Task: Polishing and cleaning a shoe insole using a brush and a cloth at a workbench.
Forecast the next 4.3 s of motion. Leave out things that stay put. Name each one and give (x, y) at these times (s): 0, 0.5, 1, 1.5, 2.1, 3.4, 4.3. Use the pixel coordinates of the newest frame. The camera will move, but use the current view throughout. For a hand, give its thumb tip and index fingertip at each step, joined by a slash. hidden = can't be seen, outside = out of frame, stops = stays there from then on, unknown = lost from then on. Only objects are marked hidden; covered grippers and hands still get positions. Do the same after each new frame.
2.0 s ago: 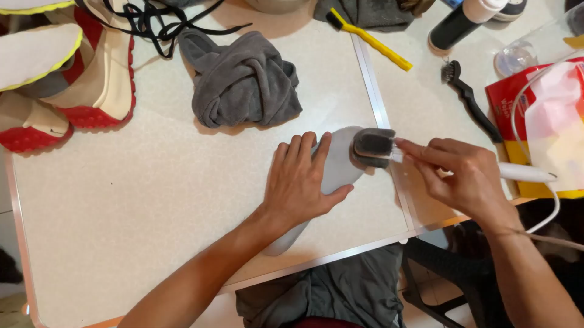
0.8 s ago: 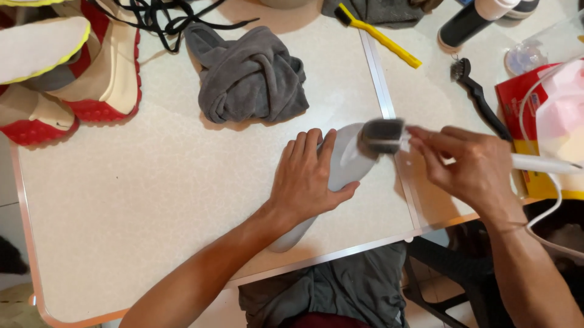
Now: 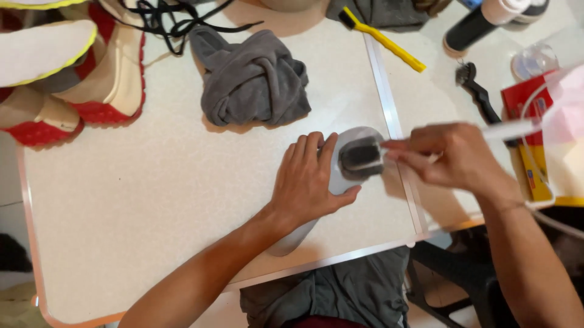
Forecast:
white long-handled brush with dark head: (433, 144) (449, 107) (457, 111) (431, 133) (465, 114) (452, 113) (414, 121)
right hand: (388, 157)/(386, 153) (398, 120)/(398, 111) (402, 117)/(400, 116) (375, 151)/(377, 147) (402, 139)/(404, 135) (391, 141)/(394, 135) (362, 148)/(365, 144)

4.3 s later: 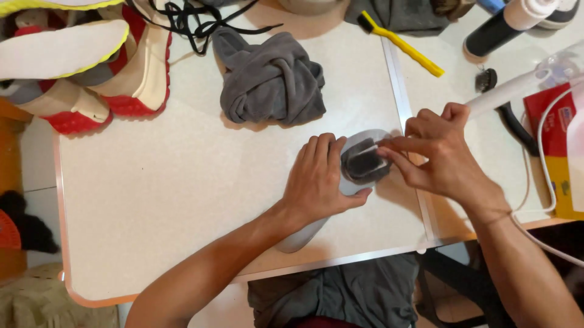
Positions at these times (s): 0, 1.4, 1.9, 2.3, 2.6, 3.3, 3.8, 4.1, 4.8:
white long-handled brush with dark head: (433, 128) (440, 127) (492, 127) (466, 129) (458, 114) (462, 144) (473, 138) (493, 123) (436, 119)
light grey shoe insole: (334, 187) (342, 192) (342, 187) (344, 188) (343, 187) (344, 187) (347, 188) (345, 188) (334, 186)
left hand: (369, 189)/(343, 140) (374, 194)/(337, 120) (374, 189)/(346, 120) (373, 190)/(349, 124) (370, 187)/(343, 126) (371, 192)/(348, 124) (370, 191)/(356, 128) (367, 190)/(355, 129) (359, 187)/(338, 126)
right hand: (378, 152)/(381, 148) (378, 138)/(386, 139) (432, 133)/(439, 132) (406, 143)/(411, 143) (389, 121)/(395, 129) (404, 157)/(409, 159) (414, 157)/(416, 154) (429, 136)/(434, 137) (378, 137)/(383, 142)

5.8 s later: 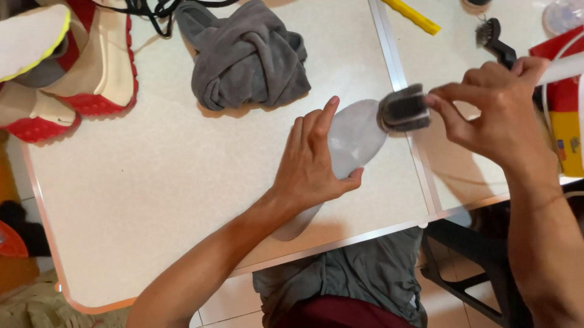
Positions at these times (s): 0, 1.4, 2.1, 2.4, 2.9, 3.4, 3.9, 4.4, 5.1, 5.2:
white long-handled brush with dark head: (488, 86) (467, 92) (449, 93) (455, 96) (452, 79) (471, 95) (479, 75) (441, 69) (444, 102) (470, 93)
right hand: (426, 100)/(436, 98) (407, 112)/(411, 114) (389, 127)/(395, 123) (399, 134)/(401, 125) (388, 96)/(394, 96) (415, 115)/(415, 111) (402, 92)/(411, 93) (372, 92)/(382, 100) (386, 122)/(390, 119) (418, 101)/(417, 101)

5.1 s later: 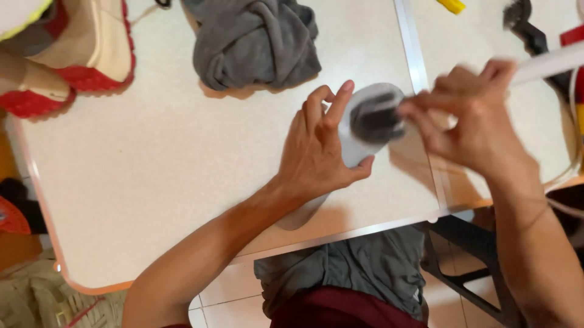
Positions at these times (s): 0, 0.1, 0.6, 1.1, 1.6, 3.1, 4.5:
white long-handled brush with dark head: (465, 89) (495, 80) outside (458, 5) stops
light grey shoe insole: (341, 155) (343, 157) (336, 156) (306, 161) (286, 169) (279, 167) (290, 179)
grey microfiber cloth: (255, 41) (255, 41) (255, 41) (249, 21) (283, 77) (365, 63) (356, 43)
left hand: (366, 154)/(347, 91) (370, 156)/(349, 95) (376, 162)/(342, 74) (319, 180)/(310, 123) (297, 181)/(272, 138) (299, 182)/(252, 117) (276, 172)/(257, 140)
right hand: (400, 111)/(404, 107) (436, 89)/(434, 89) outside (298, 12)/(309, 8) (317, 145)/(291, 144) (421, 118)/(394, 111) (382, 105)/(396, 59)

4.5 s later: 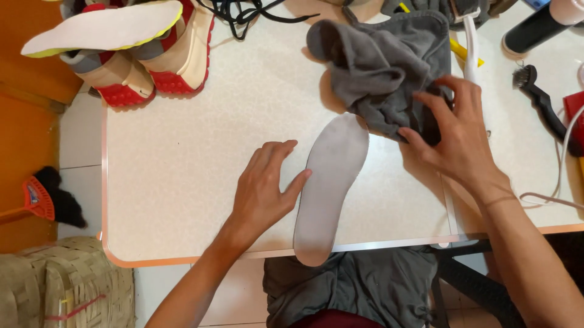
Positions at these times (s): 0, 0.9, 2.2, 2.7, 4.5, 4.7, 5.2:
light grey shoe insole: (328, 187) (328, 187) (328, 187) (313, 174) (404, 277) (404, 277) (321, 195)
grey microfiber cloth: (388, 75) (337, 70) (357, 58) (376, 52) outside outside (479, 148)
left hand: (307, 172)/(295, 144) (288, 124)/(297, 114) (283, 119)/(284, 105) (312, 110)/(297, 132) unknown
right hand: (402, 129)/(417, 94) (363, 93)/(372, 102) (333, 104)/(330, 100) (406, 55)/(409, 55) unknown

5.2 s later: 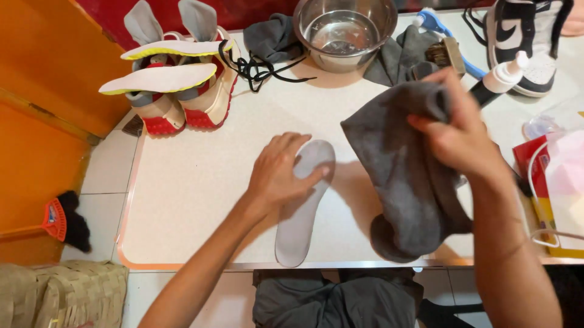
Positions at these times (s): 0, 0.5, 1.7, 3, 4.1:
light grey shoe insole: (301, 202) (294, 197) (296, 192) (300, 196) (270, 191)
grey microfiber cloth: (411, 169) (380, 179) (380, 189) (357, 194) (354, 176)
left hand: (325, 167)/(311, 137) (317, 197)/(292, 146) (285, 209)/(292, 152) (298, 180)/(315, 173) (279, 208)/(276, 173)
right hand: (415, 119)/(423, 92) (343, 180)/(323, 164) (350, 206)/(328, 192) (317, 241)/(318, 239) (299, 213)/(306, 181)

